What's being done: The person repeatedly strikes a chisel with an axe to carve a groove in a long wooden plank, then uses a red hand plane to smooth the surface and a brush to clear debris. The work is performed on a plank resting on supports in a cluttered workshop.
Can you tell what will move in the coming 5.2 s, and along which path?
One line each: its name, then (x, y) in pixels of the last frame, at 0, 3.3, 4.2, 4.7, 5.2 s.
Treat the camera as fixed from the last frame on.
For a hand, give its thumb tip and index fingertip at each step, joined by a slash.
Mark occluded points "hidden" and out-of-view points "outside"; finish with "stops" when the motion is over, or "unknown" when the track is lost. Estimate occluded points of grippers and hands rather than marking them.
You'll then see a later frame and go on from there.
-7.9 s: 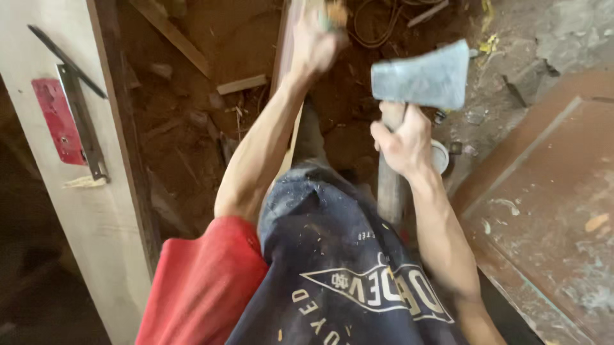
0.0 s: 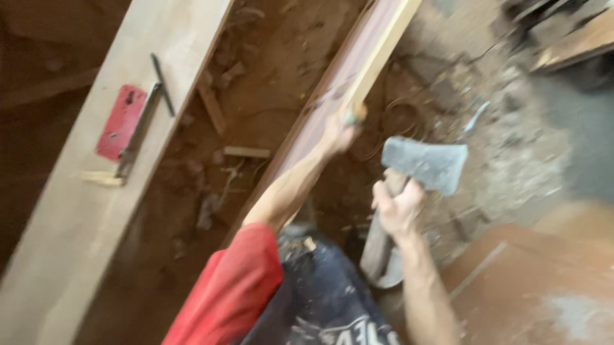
axe with wooden handle: (395, 187) (405, 201) (395, 196) (405, 197) (413, 186)
right hand: (379, 184)/(386, 175) (397, 163)/(395, 173) (375, 165)/(375, 166) (392, 173)/(390, 174) (393, 183)/(396, 183)

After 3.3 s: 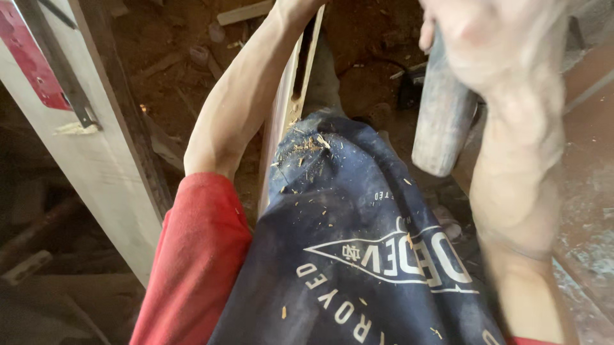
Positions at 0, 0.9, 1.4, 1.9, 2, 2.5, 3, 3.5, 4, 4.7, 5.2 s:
axe with wooden handle: (451, 67) (430, 57) (452, 57) (466, 36) (382, 53) (403, 39) outside (402, 34) (370, 48) outside outside
chisel with taped handle: hidden hidden hidden hidden (331, 2) (332, 3) outside (312, 7) (316, 34) outside outside
black pen: (58, 12) (58, 12) (58, 12) (58, 12) (58, 12) (58, 12) (58, 12) (58, 12) (58, 12) (58, 12) outside
right hand: outside/(432, 8) outside (426, 10)/(424, 10) (424, 36)/(434, 32) (377, 42)/(391, 46) (388, 37)/(400, 11) (411, 1)/outside (387, 29)/(394, 3) (366, 58)/(370, 38) outside outside

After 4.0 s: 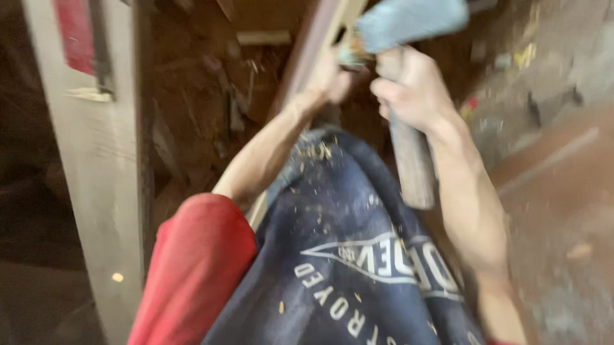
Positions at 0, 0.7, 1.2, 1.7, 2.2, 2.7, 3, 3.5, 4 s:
axe with wooden handle: (393, 72) outside outside outside outside hidden hidden hidden hidden
chisel with taped handle: (350, 54) outside outside outside outside outside outside hidden hidden
red mortise lock body: (80, 31) (80, 31) (80, 31) (80, 31) (95, 33) outside (494, 87) (390, 83) (344, 74)
black pen: (125, 0) (125, 0) outside outside outside (363, 46) (486, 101) (393, 89) (348, 81)
left hand: (365, 68)/(372, 47) outside outside outside outside (319, 4)/outside (359, 52)/(354, 10) (247, 187)/(235, 194) (300, 102)/(297, 107)
right hand: (385, 84)/(388, 70) outside outside outside outside (300, 39)/(304, 21) (457, 92)/(458, 89) (374, 88)/(376, 86) (334, 80)/(342, 78)

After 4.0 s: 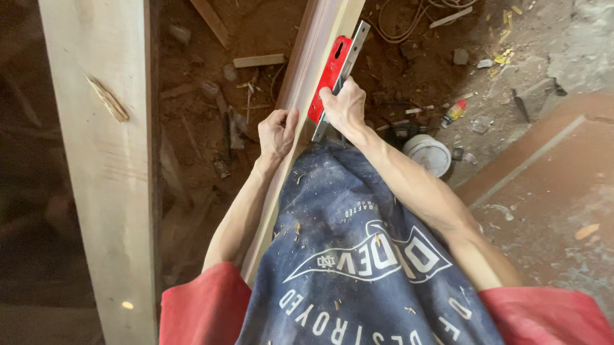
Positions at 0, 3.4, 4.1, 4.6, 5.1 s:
red mortise lock body: (335, 79) (333, 67) (345, 36) (329, 76) (329, 77)
black pen: (339, 86) hidden (386, 39) hidden hidden
left hand: (294, 110)/(292, 115) (336, 60)/(324, 50) (344, 50)/(334, 38) (317, 120)/(309, 112) (319, 119)/(311, 112)
right hand: (326, 86)/(333, 85) (421, 27)/(401, 38) (381, 32)/(373, 41) (356, 27)/(360, 39) unknown

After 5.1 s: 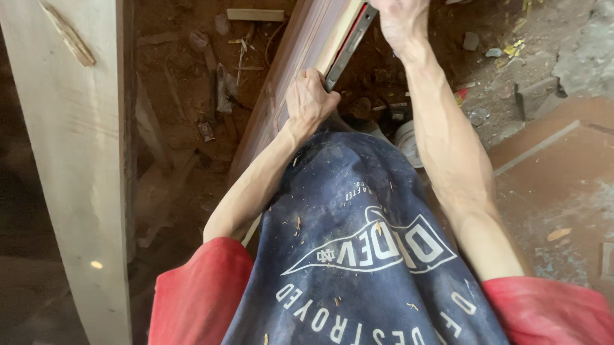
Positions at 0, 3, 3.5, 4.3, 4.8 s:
red mortise lock body: (349, 46) (396, 80) (354, 65) (301, 12) outside
left hand: (327, 92)/(319, 83) (366, 118)/(359, 106) (336, 108)/(326, 101) (306, 55)/(294, 42) outside

